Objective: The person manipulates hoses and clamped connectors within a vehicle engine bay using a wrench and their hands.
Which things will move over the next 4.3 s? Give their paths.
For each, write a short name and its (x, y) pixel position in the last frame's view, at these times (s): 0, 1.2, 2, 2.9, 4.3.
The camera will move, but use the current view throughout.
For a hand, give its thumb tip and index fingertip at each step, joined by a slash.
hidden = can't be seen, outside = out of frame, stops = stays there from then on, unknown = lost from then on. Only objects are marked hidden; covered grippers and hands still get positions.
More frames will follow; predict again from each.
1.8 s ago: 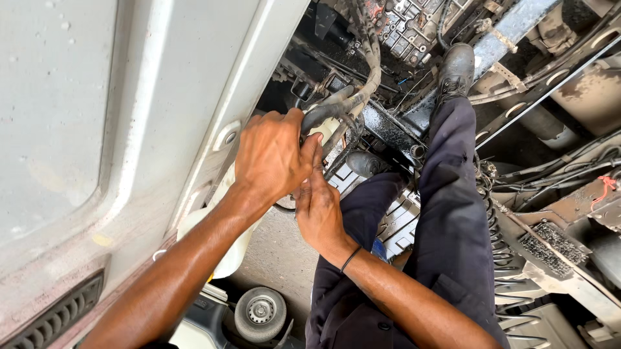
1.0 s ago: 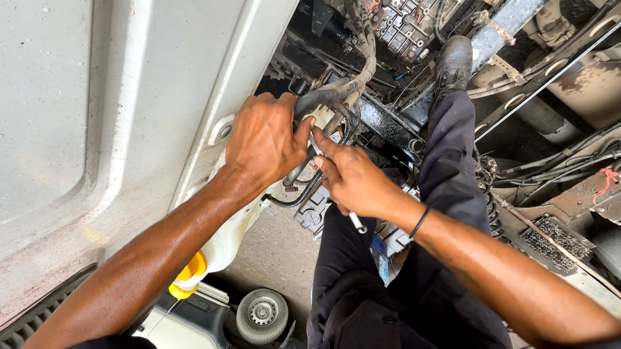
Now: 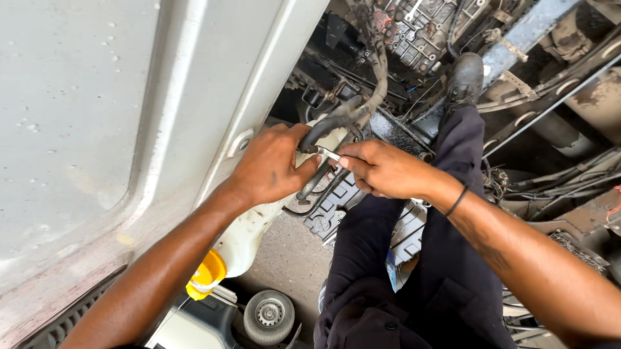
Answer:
silver ring wrench: (364, 172) (340, 109) (330, 110) (335, 108) (372, 100)
left hand: (315, 160)/(305, 143) (289, 158)/(270, 136) (291, 160)/(268, 141) (290, 156)/(270, 135) (290, 156)/(276, 136)
right hand: (338, 159)/(334, 171) (320, 142)/(314, 121) (318, 151)/(309, 130) (335, 133)/(323, 119) (338, 131)/(344, 108)

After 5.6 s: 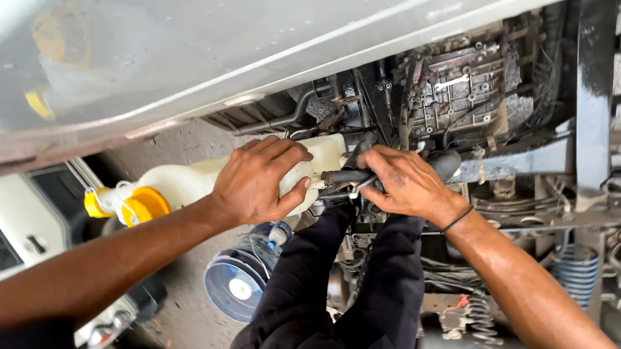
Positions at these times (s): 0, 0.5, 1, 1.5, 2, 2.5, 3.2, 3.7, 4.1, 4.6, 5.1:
silver ring wrench: (384, 170) (388, 169) (389, 190) (366, 187) (327, 213) (429, 269) (327, 277) (320, 299) (310, 218) stops
left hand: (305, 182)/(303, 160) (297, 182)/(300, 159) (301, 179)/(301, 155) (306, 182)/(304, 161) (315, 179)/(315, 164) (324, 202)/(316, 181) (328, 169)/(337, 164) (331, 169)/(332, 162) (331, 170)/(332, 158) (329, 172)/(334, 156) (333, 177)/(329, 161)
right hand: (363, 189)/(367, 162) (356, 183)/(368, 167) (359, 184)/(362, 160) (356, 187)/(355, 168) (329, 205)/(327, 199) (427, 271)/(427, 265) (325, 277)/(327, 264) (337, 285)/(336, 275) (321, 206)/(324, 197) (318, 201)/(321, 196) (316, 207)/(325, 192)

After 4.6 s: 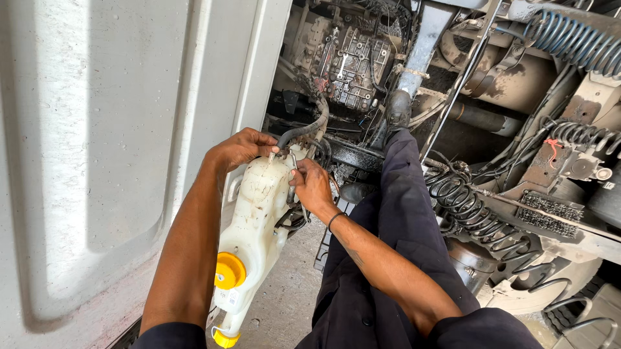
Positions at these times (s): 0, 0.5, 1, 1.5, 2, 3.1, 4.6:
silver ring wrench: (299, 184) (297, 186) (296, 182) (294, 179) (293, 176) (314, 172) (312, 131)
left hand: (277, 153)/(278, 147) (279, 151)/(278, 151) (306, 117)/(285, 130) (307, 148)/(281, 148) (297, 146)/(282, 146) (288, 146)/(282, 143) (282, 157)/(256, 134)
right hand: (293, 172)/(295, 170) (293, 174)/(290, 164) (295, 190)/(295, 165) (294, 190)/(291, 173) (296, 191)/(299, 157) (313, 177)/(304, 148) (304, 142)/(300, 128)

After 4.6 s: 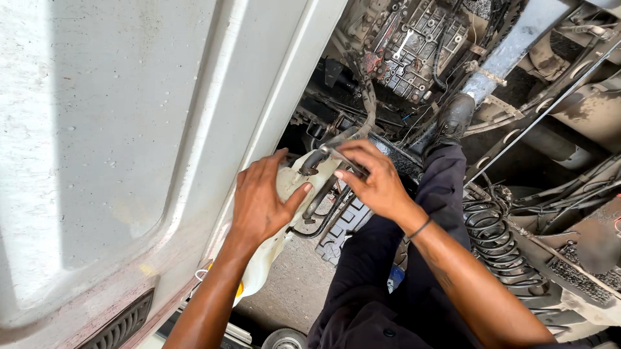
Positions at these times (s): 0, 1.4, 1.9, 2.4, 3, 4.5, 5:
silver ring wrench: (351, 165) (309, 162) outside outside (596, 139) (365, 52) (387, 96)
left hand: (308, 189)/(283, 151) (281, 189)/(264, 180) (276, 192)/(262, 188) (271, 177)/(257, 184) (271, 169)/(266, 181) (249, 169)/(241, 171) unknown
right hand: (338, 175)/(338, 156) (309, 181)/(296, 156) outside outside outside/(603, 134) (364, 60)/(365, 57) (378, 102)/(371, 101)

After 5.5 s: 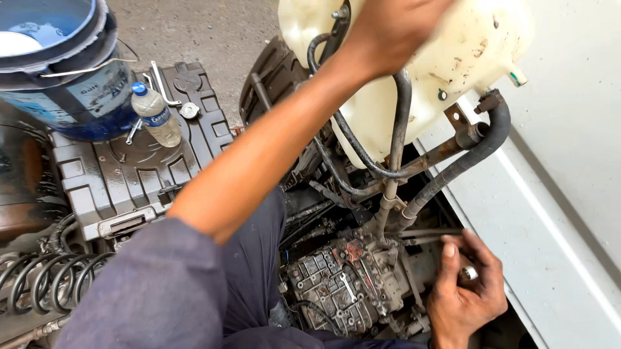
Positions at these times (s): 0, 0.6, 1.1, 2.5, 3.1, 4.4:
silver ring wrench: (468, 274) (424, 254) (385, 246) (414, 278) (423, 267) (461, 268)
thin grey rubber hose: (397, 145) (397, 145) (372, 160) (357, 241) (364, 196) (378, 199)
left hand: (402, 5)/outside (335, 120)/(334, 105) (352, 127)/(351, 98) (316, 278)/(318, 257) (320, 197)/(316, 198) (356, 210)/(349, 226)
right hand: (448, 243)/(465, 232) (413, 245)/(425, 234) (378, 242)/(389, 225) (406, 254)/(423, 246) (415, 250)/(435, 243) (449, 259)/(457, 255)

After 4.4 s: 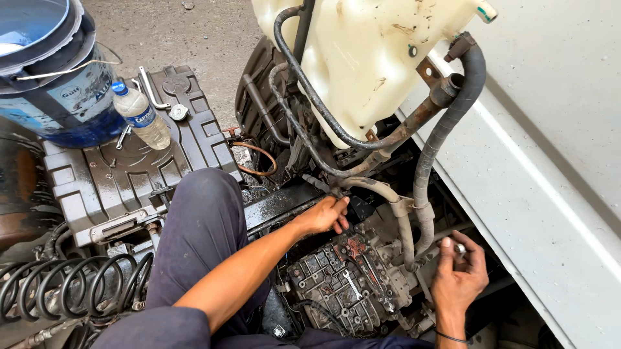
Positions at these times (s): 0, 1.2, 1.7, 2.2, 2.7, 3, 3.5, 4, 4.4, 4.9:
silver ring wrench: (459, 249) (461, 252) (469, 263) (464, 265) (468, 263) (465, 258) (481, 258) (485, 267) (473, 262) (474, 254)
thin grey rubber hose: (367, 183) (379, 182) stops
left hand: (346, 199)/(342, 217) (321, 180)/(316, 177) (342, 182)/(342, 173) (354, 182)/(345, 172) (347, 182)/(335, 167) (336, 185)/(328, 172) (328, 148)/(324, 140) (331, 149)/(325, 155) (332, 150)/(323, 155) outside
right hand: (445, 241)/(454, 236) (445, 239)/(449, 235) (453, 248)/(452, 247) (447, 249)/(446, 249) (450, 249)/(449, 248) (450, 246)/(447, 247) (460, 245)/(458, 248) (468, 251)/(471, 255) (460, 254)/(463, 255) (460, 244)/(459, 246)

